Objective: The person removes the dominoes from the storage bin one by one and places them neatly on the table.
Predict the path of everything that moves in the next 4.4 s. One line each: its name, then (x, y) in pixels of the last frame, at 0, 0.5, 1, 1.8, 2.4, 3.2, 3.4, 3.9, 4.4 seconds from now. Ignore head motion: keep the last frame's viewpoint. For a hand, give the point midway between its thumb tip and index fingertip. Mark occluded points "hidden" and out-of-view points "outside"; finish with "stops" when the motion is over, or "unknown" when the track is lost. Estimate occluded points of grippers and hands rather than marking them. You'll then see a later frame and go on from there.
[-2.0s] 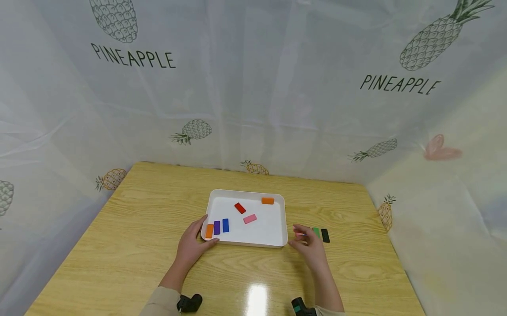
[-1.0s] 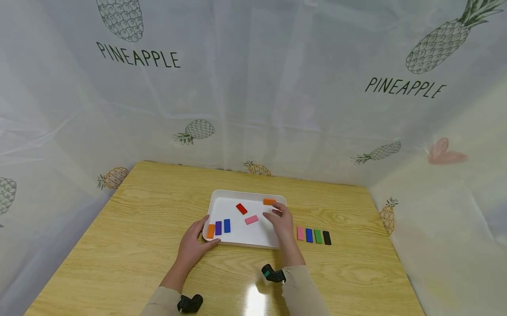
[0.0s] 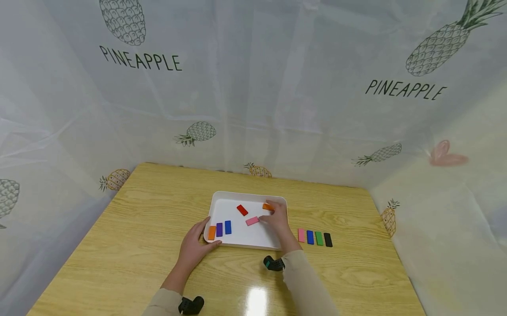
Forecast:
orange domino: (268, 207) (264, 212) (261, 213) (261, 225) (267, 229) (295, 239) (303, 243) (320, 240) (333, 241)
right hand: (264, 211) (261, 219) (260, 217) (259, 230) (266, 234) (296, 244) (302, 248) (321, 245) (333, 244)

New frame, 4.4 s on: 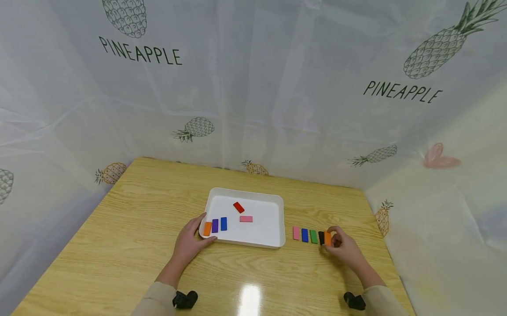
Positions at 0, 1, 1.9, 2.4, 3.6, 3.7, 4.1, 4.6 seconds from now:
right hand: (328, 242) (333, 243) (333, 242) (334, 241) (287, 237) (282, 236) (271, 233) (254, 229)

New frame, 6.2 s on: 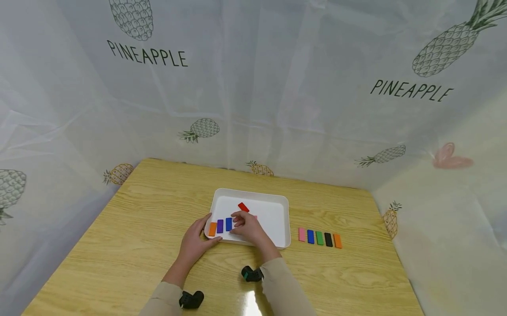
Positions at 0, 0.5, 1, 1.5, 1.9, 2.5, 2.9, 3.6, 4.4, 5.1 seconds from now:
blue domino: (229, 224) (229, 224) (229, 225) (229, 223) (231, 220) (242, 217) (254, 219) (272, 229) (292, 241) (302, 248)
right hand: (230, 227) (229, 228) (229, 228) (229, 228) (231, 225) (242, 220) (255, 222) (273, 232) (292, 243) (303, 251)

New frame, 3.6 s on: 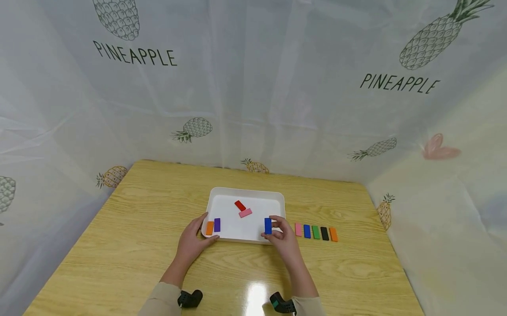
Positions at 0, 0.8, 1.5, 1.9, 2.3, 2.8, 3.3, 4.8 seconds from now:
blue domino: (268, 226) (288, 237) (298, 244) stops
right hand: (269, 229) (288, 239) (299, 246) (300, 248) (300, 248) (300, 249) (299, 248) (246, 223)

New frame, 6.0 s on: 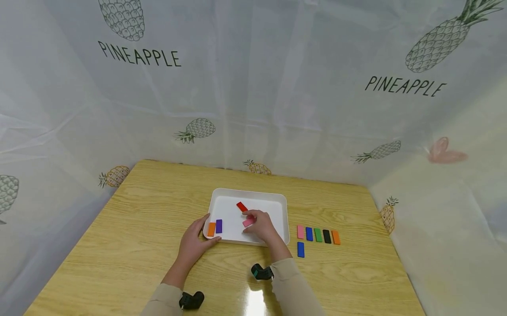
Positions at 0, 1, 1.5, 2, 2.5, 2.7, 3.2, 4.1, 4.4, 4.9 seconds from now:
pink domino: (248, 222) (252, 227) (260, 227) (267, 227) (280, 226) (285, 228) (293, 230) (309, 239) (314, 243) (315, 246)
right hand: (243, 226) (248, 235) (257, 234) (264, 233) (277, 232) (284, 232) (297, 233) (315, 240) (317, 246) (317, 249)

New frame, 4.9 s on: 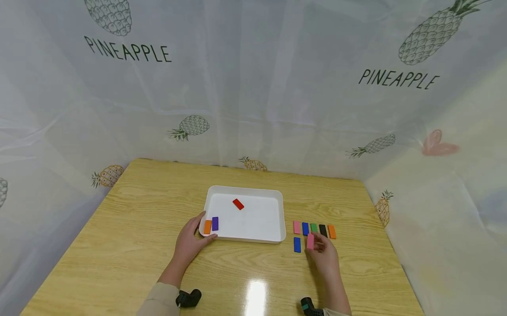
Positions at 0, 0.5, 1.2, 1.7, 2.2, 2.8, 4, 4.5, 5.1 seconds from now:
right hand: (313, 245) (311, 247) (310, 248) (309, 248) (309, 247) (276, 233) (225, 224) (218, 229) (216, 228)

